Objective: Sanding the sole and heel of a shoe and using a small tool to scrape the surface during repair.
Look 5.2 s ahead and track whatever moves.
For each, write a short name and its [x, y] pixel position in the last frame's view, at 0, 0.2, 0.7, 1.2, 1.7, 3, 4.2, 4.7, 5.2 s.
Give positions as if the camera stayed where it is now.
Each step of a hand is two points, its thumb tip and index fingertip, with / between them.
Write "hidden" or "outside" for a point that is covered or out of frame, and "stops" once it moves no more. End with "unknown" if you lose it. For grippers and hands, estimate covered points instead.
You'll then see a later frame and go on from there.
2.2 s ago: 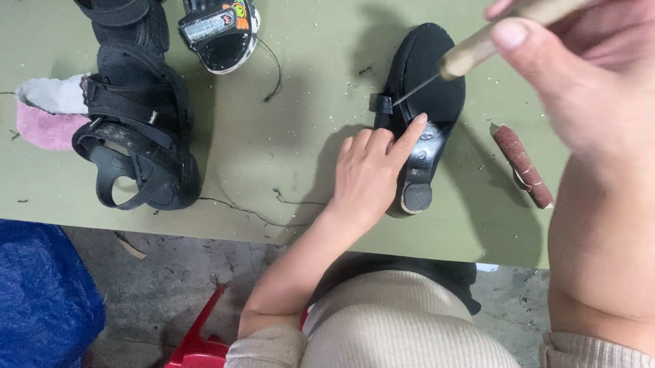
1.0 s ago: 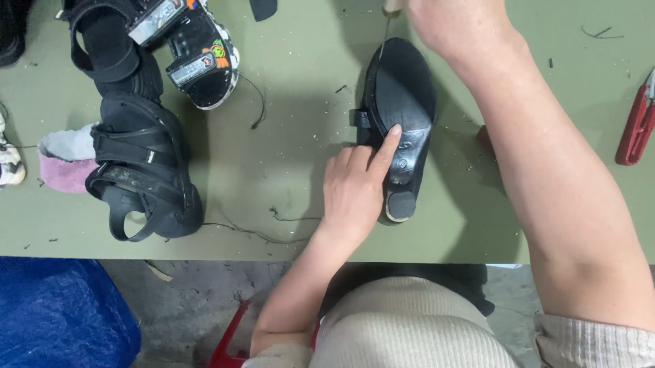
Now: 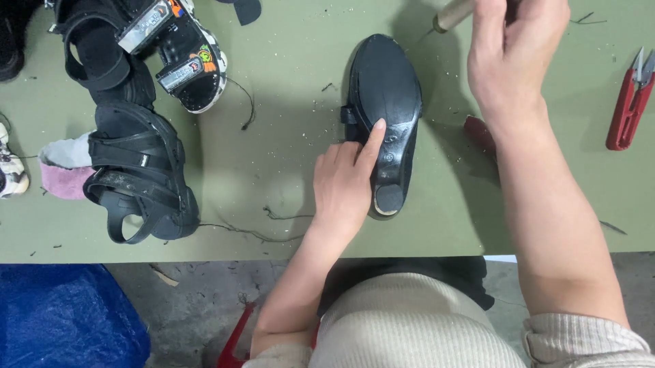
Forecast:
wooden-handled awl: [457, 12] [478, 44] [471, 135] [444, 168] [442, 165] [477, 166] [521, 170] [474, 199] [456, 242]
left hand: [351, 166]/[379, 125] [352, 163]/[378, 126] [348, 159]/[379, 127] [356, 138]/[383, 126] [344, 123]/[379, 107] [397, 215]/[391, 175] [386, 217]/[393, 192] [384, 217]/[391, 195] [386, 217]/[385, 189]
right hand: outside [500, 30]/outside [479, 147]/[514, 125] [454, 186]/[484, 173] [458, 182]/[481, 177] [490, 158]/[526, 137] [498, 177]/[487, 154] [448, 203]/[455, 183] [449, 250]/[443, 226]

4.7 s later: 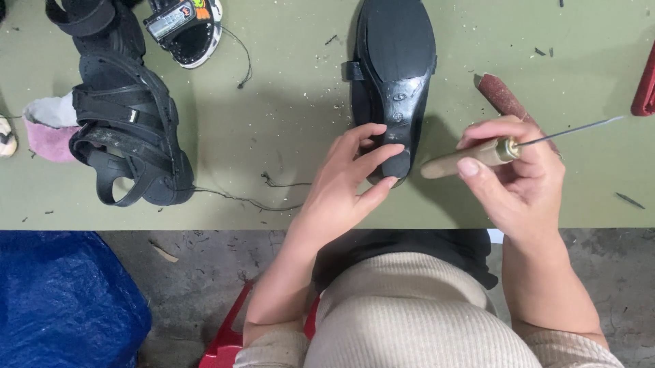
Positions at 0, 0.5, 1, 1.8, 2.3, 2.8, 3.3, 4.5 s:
wooden-handled awl: [491, 153] [471, 197] [421, 177] [439, 168] [462, 182] [445, 176] [431, 180] [450, 146]
right hand: [462, 158]/[470, 136] [463, 204]/[456, 181] [412, 186]/[410, 163] [441, 179]/[437, 156] [449, 187]/[441, 158] [440, 185]/[440, 159] [419, 187]/[417, 155] [445, 148]/[445, 115]

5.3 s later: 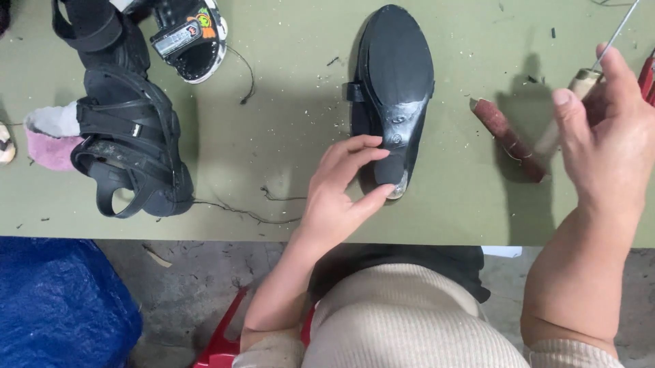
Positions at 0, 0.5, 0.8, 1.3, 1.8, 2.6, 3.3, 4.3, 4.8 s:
small black rubber heel pad: [389, 170] [381, 147] [371, 139] [347, 140] [390, 187] [397, 182] stops
black oval rubber sole piece: [399, 54] [399, 54] [399, 54] [394, 38] [392, 52] [400, 56] stops
reddish-brown sandpaper roll: [508, 140] [508, 140] [508, 140] [508, 140] [508, 140] [508, 140] [495, 123] hidden hidden
left hand: [389, 186]/[385, 157] [381, 165]/[376, 133] [372, 155]/[365, 125] [346, 157]/[340, 128] [387, 201]/[386, 173] [412, 198]/[366, 146] [413, 185]/[379, 144] [421, 185]/[390, 139] [421, 187]/[386, 140]
right hand: [558, 88]/[601, 51] [566, 89]/[607, 52] [409, 120]/[437, 49] [409, 54]/[420, 60] [387, 94]/[397, 72] [445, 182]/[438, 145] [498, 163]/[500, 116] unknown

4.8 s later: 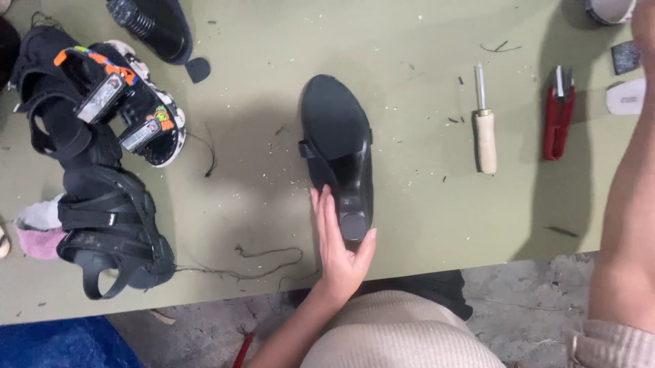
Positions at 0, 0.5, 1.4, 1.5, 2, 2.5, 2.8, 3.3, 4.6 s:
black heeled shoe: [339, 158] [330, 159] [334, 163] [334, 164] [337, 166] [336, 167] [333, 172] [338, 169] [336, 166]
flat reddish sanding strip: hidden hidden [314, 102] [317, 104] [356, 138] [344, 99] [304, 104] [319, 117] [340, 114]
left hand: [372, 229]/[329, 195] [325, 206]/[306, 169] [328, 170]/[322, 153] [328, 170]/[322, 154] [327, 168]/[325, 154] [329, 169]/[325, 155] [324, 167]/[324, 154] [326, 163]/[327, 155] [312, 180]/[323, 152]

